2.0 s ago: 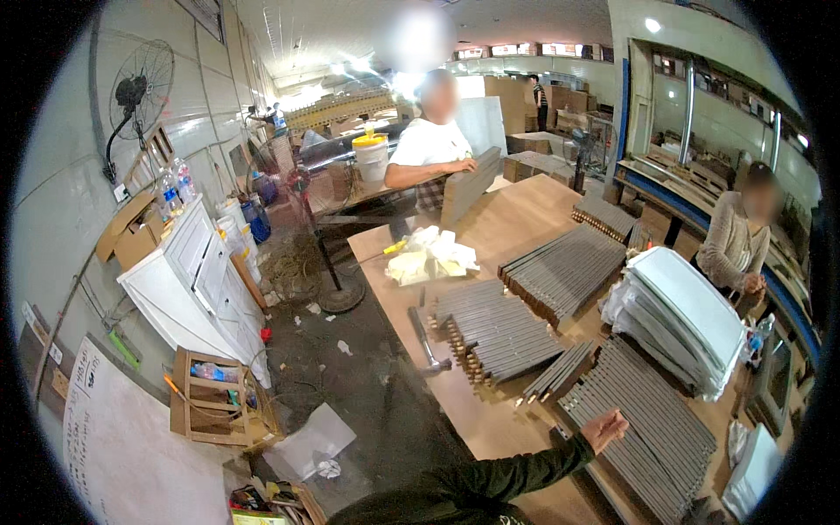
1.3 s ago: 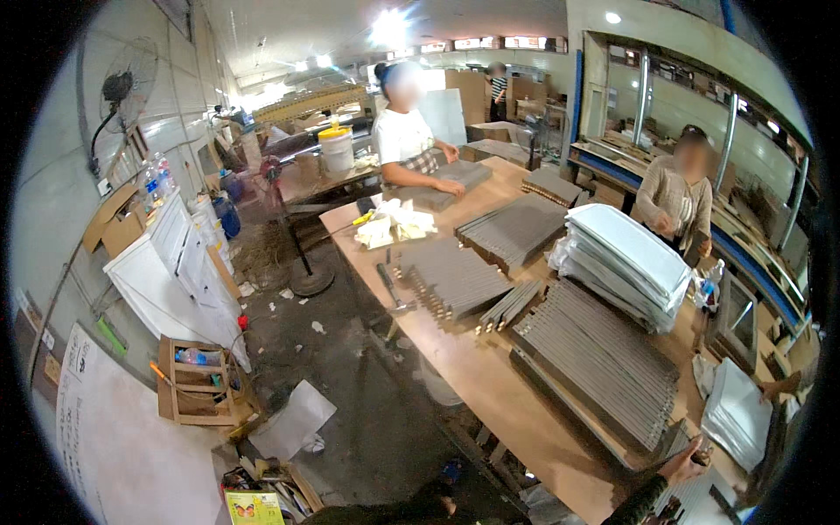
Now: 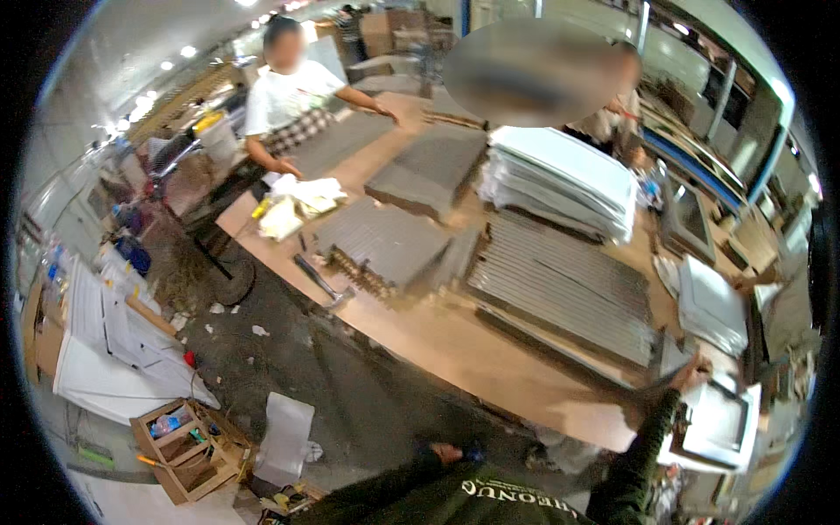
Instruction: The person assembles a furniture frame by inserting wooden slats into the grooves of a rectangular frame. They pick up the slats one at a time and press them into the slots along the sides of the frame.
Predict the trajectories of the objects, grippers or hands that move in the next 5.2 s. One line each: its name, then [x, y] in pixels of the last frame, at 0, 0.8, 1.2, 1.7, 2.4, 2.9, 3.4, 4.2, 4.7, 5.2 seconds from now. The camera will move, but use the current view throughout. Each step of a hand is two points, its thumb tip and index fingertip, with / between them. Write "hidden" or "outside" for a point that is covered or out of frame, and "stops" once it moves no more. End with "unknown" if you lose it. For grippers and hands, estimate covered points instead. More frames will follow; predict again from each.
gray wooden frame with glass pane: [567, 362] [589, 358] [583, 359] [584, 359] [581, 363] [578, 356] [586, 355] [580, 356] stops
short gray wooden slat: hidden [434, 257] [422, 288] [499, 299] [507, 316] [512, 312] [513, 312] [503, 309] [508, 305] [513, 306]
left hand: [460, 426]/[459, 425] [427, 285]/[413, 280] [398, 262]/[383, 257] [514, 277]/[505, 264] [504, 265]/[506, 261] [502, 274]/[512, 265] [506, 269]/[515, 254] [500, 262]/[493, 251] [502, 260]/[494, 256] [504, 266]/[498, 267]
right hand: [700, 351]/[705, 359] [693, 355]/[703, 364] [694, 363]/[703, 367] [692, 366]/[701, 369] [696, 366]/[703, 369] stops

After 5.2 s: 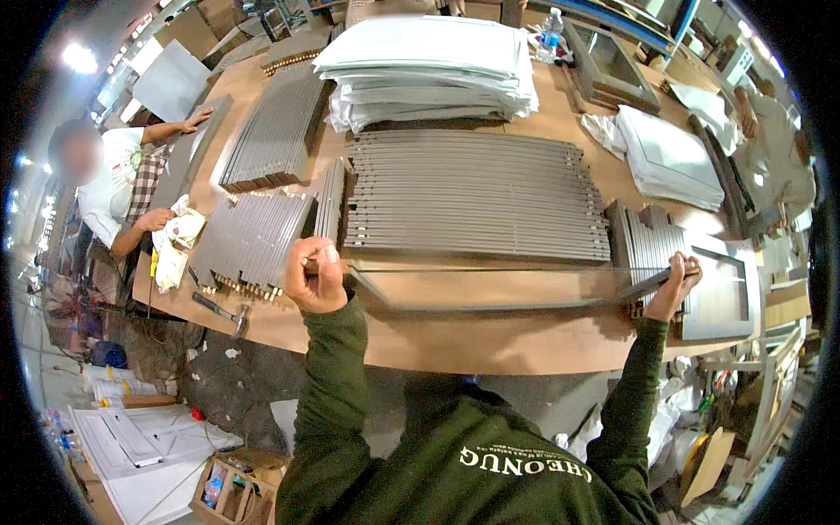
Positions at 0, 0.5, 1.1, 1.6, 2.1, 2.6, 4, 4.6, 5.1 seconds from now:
gray wooden frame with glass pane: [499, 290] [502, 293] [492, 291] [506, 295] [526, 290] [525, 295] [518, 283] [546, 286] [542, 288]
short gray wooden slat: [364, 287] [355, 285] [351, 287] [359, 293] [356, 294] [354, 304] [317, 282] [357, 289] [367, 306]
long gray wooden slat: hidden hidden hidden hidden hidden hidden [527, 196] [581, 217] [582, 227]
left hand: [325, 247]/[326, 245] [308, 240]/[310, 247] [314, 250]/[315, 256] [332, 310]/[321, 286] [319, 325]/[327, 289] [317, 323]/[341, 296] [322, 249]/[341, 246] [360, 236]/[383, 170] [377, 251]/[395, 185]
right hand: [679, 255]/[686, 255] [669, 249]/[683, 249] [680, 254]/[689, 254] [681, 266]/[688, 262] [679, 279]/[691, 271] [680, 294]/[692, 279] [659, 260]/[677, 260] [655, 249]/[679, 250] [653, 255]/[676, 252]

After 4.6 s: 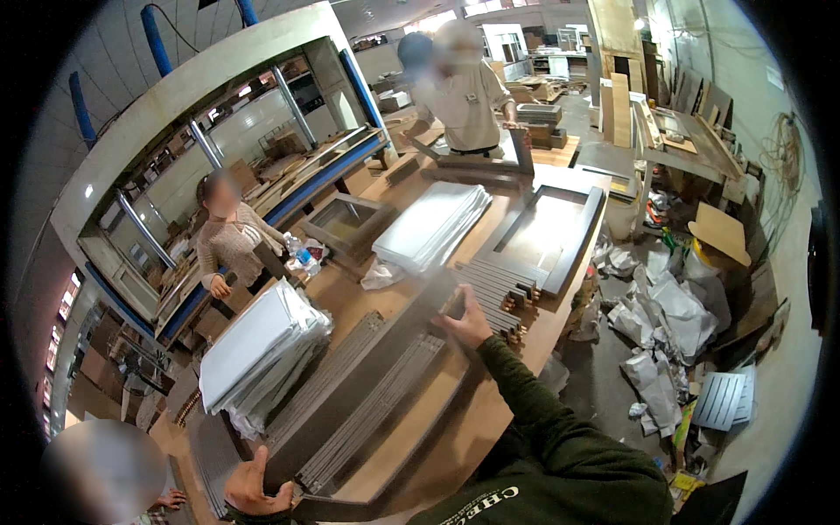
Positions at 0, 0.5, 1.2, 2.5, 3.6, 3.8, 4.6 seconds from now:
gray wooden frame with glass pane: [387, 420] [389, 422] [401, 425] [357, 457] [375, 446] [365, 444] [217, 430]
short gray wooden slat: [302, 503] [317, 508] [330, 511] [319, 509] [323, 494] [314, 499] [92, 331]
long gray wooden slat: [361, 374] [370, 376] [386, 390] [323, 450] [339, 426] [332, 416] [273, 294]
left hand: [286, 481]/[260, 447] [298, 481]/[271, 449] [326, 499]/[292, 466] [321, 481]/[276, 491] [321, 475]/[296, 480] [326, 499]/[301, 498] [264, 516]/[236, 506]
right hand: [436, 316]/[455, 290] [445, 316]/[456, 293] [463, 224]/[459, 208] [342, 393]/[356, 383] [259, 486]/[216, 440] [342, 449]/[298, 422] [329, 410]/[303, 345]

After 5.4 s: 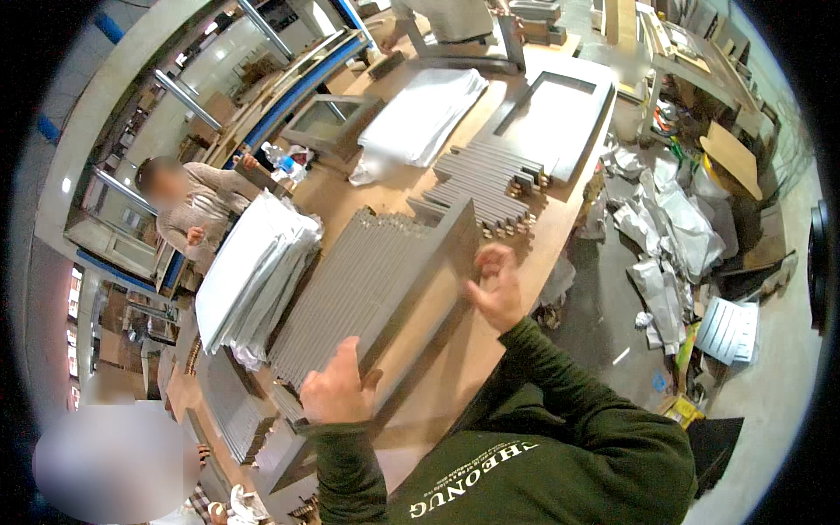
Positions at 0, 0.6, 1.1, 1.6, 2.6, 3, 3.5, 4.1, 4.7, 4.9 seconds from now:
gray wooden frame with glass pane: [394, 361] [385, 340] [368, 346] [385, 351] [412, 402] [437, 369] [356, 359] [393, 360] [391, 348] [372, 333]
short gray wooden slat: [455, 249] [439, 228] [427, 238] [432, 239] [485, 300] [498, 264] [406, 216] [446, 247] [426, 262] [393, 258]
long gray wooden slat: [413, 374] [410, 375] [398, 373] [394, 366] [371, 380] [390, 334] [270, 303] [378, 328] [367, 311] [329, 315]
left hand: [374, 372]/[350, 342] [334, 374]/[300, 351] [343, 366]/[307, 336] [368, 352]/[342, 325] [418, 506]/[395, 469] [389, 369]/[373, 355] [279, 397]/[240, 399] [358, 391]/[325, 380] [376, 334]/[343, 341] [352, 339]/[305, 350]
right hand: [456, 290]/[473, 257] [431, 275]/[451, 212] [434, 284]/[449, 237] [465, 291]/[484, 248] [491, 402]/[470, 375] [486, 409]/[468, 374] [443, 355]/[450, 366] [452, 264]/[458, 225] [440, 293]/[430, 253] [418, 280]/[415, 252]

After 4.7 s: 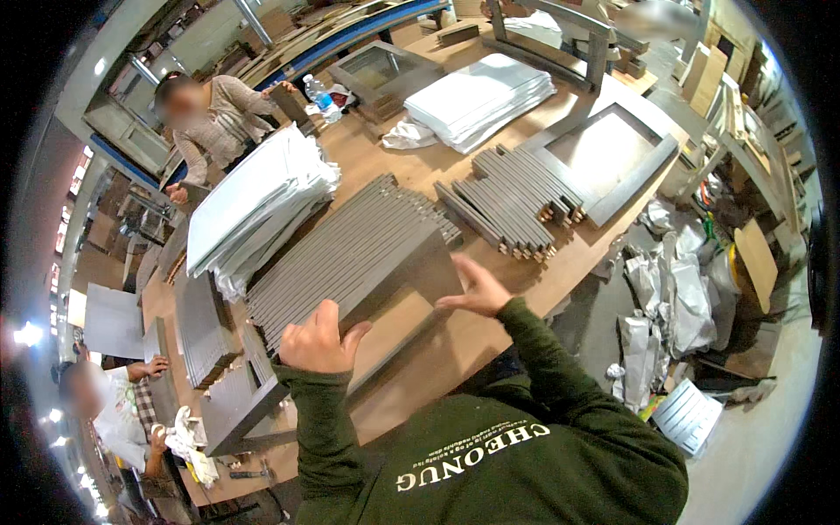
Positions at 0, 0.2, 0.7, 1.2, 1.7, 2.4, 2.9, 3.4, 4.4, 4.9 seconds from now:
gray wooden frame with glass pane: [374, 344] [361, 331] [392, 326] [368, 278] [390, 322] [365, 330] [342, 358] [409, 416] [547, 281] [623, 148]
short gray wooden slat: [437, 269] [405, 259] [484, 242] [462, 164] [469, 239] [446, 234] [444, 249] [501, 327] [647, 192] [676, 119]
long gray wooden slat: [361, 299] [322, 300] [382, 293] [309, 191] [380, 291] [343, 308] [324, 336] [444, 449] [587, 340] [647, 182]
left hand: [364, 328]/[329, 327] [338, 335]/[288, 330] [404, 301]/[381, 283] [251, 419]/[217, 393] [358, 353]/[330, 326] [355, 332]/[329, 303] [359, 319]/[324, 314] [471, 442]/[460, 417] [442, 394]/[427, 380] [563, 191]/[528, 197]
right hand: [440, 302]/[443, 256] [423, 287]/[429, 255] [460, 277]/[481, 229] [441, 253]/[451, 171] [457, 277]/[470, 227] [470, 279]/[483, 231] [484, 292]/[474, 268] [533, 388]/[480, 386] [637, 318]/[620, 278] [646, 185]/[638, 178]

